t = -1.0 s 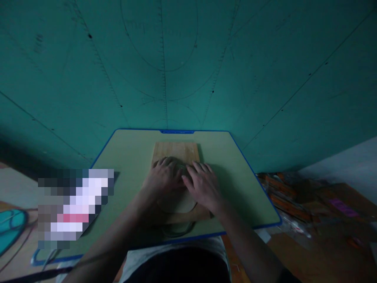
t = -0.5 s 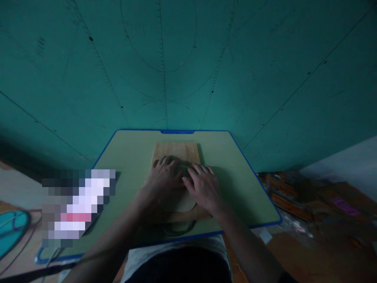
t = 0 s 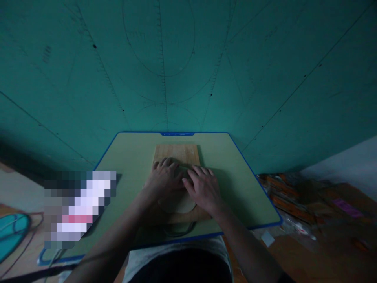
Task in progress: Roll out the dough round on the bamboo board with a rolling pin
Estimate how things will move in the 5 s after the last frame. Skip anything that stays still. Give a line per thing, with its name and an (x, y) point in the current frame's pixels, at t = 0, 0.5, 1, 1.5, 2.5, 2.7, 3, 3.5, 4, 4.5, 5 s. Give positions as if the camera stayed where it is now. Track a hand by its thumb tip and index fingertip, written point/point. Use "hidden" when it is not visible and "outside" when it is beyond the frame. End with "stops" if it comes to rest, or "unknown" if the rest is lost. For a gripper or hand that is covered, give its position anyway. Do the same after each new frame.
left hand: (183, 177)/(179, 171) (180, 176)/(175, 172) (176, 173)/(174, 170) (178, 173)/(174, 172) (178, 174)/(178, 171) (177, 173)/(178, 171) (178, 175)/(177, 174) (180, 174)/(180, 170) (177, 173)/(177, 170) stops
right hand: (183, 178)/(186, 173) (185, 178)/(186, 174) (184, 169)/(179, 167) (185, 170)/(178, 167) (184, 171)/(177, 169) (184, 171)/(177, 167) (184, 170)/(178, 169) (184, 170)/(179, 168) (183, 171)/(178, 170) (183, 171)/(178, 167) (183, 168)/(180, 167)

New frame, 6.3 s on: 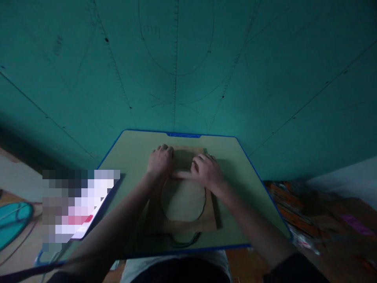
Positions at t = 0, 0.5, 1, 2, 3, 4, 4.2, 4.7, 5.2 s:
wooden rolling pin: (183, 175) (185, 168) (184, 179) (184, 179) (188, 182) (187, 174) (185, 180) (191, 179) (193, 181)
left hand: (172, 153)/(172, 154) (174, 146)/(173, 146) (175, 163)/(173, 162) (177, 167)/(173, 159) (179, 168)/(176, 164) (183, 165)/(177, 159) (176, 171)/(173, 162) (184, 170)/(183, 164) (184, 177)/(180, 162)
right hand: (194, 162)/(193, 164) (198, 149)/(196, 151) (195, 169)/(194, 168) (194, 168)/(196, 160) (196, 186)/(197, 169) (197, 165)/(197, 153) (201, 175)/(200, 163) (207, 174)/(210, 163) (206, 179)/(209, 166)

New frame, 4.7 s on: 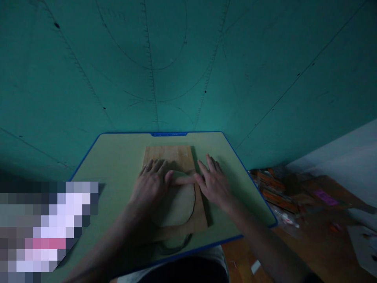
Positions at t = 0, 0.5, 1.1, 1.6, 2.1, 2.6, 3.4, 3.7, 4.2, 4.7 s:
wooden rolling pin: (180, 181) (182, 183) (160, 199) (150, 188) (155, 191) (189, 199) (192, 187) (193, 189) (193, 187) (181, 199)
left hand: (171, 172)/(171, 165) (172, 179)/(167, 165) (137, 212)/(140, 198) (137, 178)/(133, 170) (141, 189)/(142, 183) (173, 209)/(175, 192) (188, 187)/(178, 164) (191, 193)/(180, 169) (190, 187)/(185, 175) (167, 206)/(171, 191)
right hand: (195, 173)/(198, 161) (195, 179)/(197, 165) (185, 208)/(181, 188) (160, 174)/(162, 159) (164, 185)/(164, 169) (203, 213)/(199, 193) (199, 188)/(200, 169) (199, 202)/(203, 175) (199, 190)/(203, 171) (188, 212)/(191, 186)

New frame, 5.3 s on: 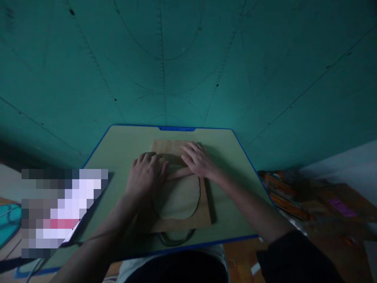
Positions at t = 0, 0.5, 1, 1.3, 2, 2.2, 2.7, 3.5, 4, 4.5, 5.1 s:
wooden rolling pin: (174, 175) (177, 188) (174, 203) (174, 201) (174, 202) (175, 202) (174, 203) (175, 202) (174, 202) (174, 201) (178, 203)
left hand: (166, 162)/(161, 158) (170, 191)/(167, 180) (145, 209)/(146, 199) (146, 206)/(146, 195) (150, 207)/(149, 194) (150, 208)/(149, 194) (149, 207)/(149, 195) (149, 206)/(149, 195) (150, 205)/(149, 194) (149, 205)/(149, 194) (157, 206)/(155, 198)
right hand: (181, 157)/(180, 147) (188, 199)/(188, 177) (204, 175)/(193, 171) (201, 181)/(194, 170) (207, 188)/(198, 175) (216, 187)/(210, 171) (214, 180)/(199, 166) (199, 155)/(197, 146) (190, 154)/(189, 144) (217, 137)/(194, 144) (202, 180)/(197, 167)

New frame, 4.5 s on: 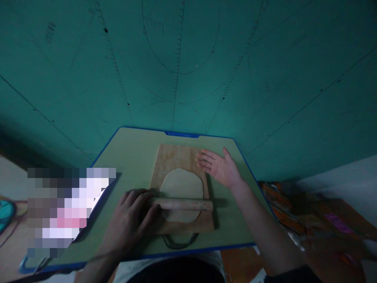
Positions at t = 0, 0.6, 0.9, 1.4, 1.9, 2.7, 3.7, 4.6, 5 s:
wooden rolling pin: (180, 204) (184, 206) (180, 186) (180, 196) (178, 204) (218, 174) (211, 177) (208, 179) (182, 186)
left hand: (156, 206)/(155, 196) (165, 208)/(161, 200) (172, 185)/(167, 177) (164, 214)/(165, 192) (153, 237)/(164, 212) (189, 233)/(186, 201) (189, 223)/(186, 203) (183, 206)/(181, 183) (160, 227)/(158, 206)
right hand: (222, 145)/(199, 150) (208, 185)/(203, 172) (199, 169)/(199, 153) (199, 189)/(194, 178) (203, 211)/(198, 199) (233, 197)/(229, 192) (229, 198)/(226, 193) (228, 200)/(225, 194) (211, 183)/(211, 189)

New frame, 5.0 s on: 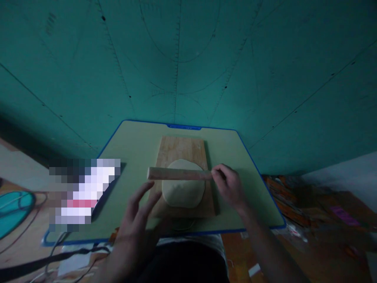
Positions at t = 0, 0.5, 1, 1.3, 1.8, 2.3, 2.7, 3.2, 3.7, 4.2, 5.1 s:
wooden rolling pin: (183, 175) (190, 183) (197, 188) (189, 188) (189, 189) (183, 188) (180, 187) (176, 187) (190, 185) (178, 184) (185, 182)
left hand: (163, 210)/(160, 189) (193, 240)/(205, 230) (227, 248)/(220, 251) (212, 241)/(206, 247) (213, 250)/(202, 255) (197, 241)/(192, 254) (190, 245)/(188, 256) (180, 245)/(183, 254) (220, 253)/(216, 244) (181, 240)/(196, 219) (204, 238)/(210, 221)
right hand: (212, 171)/(212, 177) (186, 155)/(187, 160) (186, 149)/(184, 149) (181, 150)/(178, 149) (182, 153)/(178, 149) (178, 152)/(175, 148) (174, 150)/(172, 148) (168, 149)/(166, 147) (186, 155)/(181, 149) (165, 151)/(163, 148) (182, 155)/(175, 150)

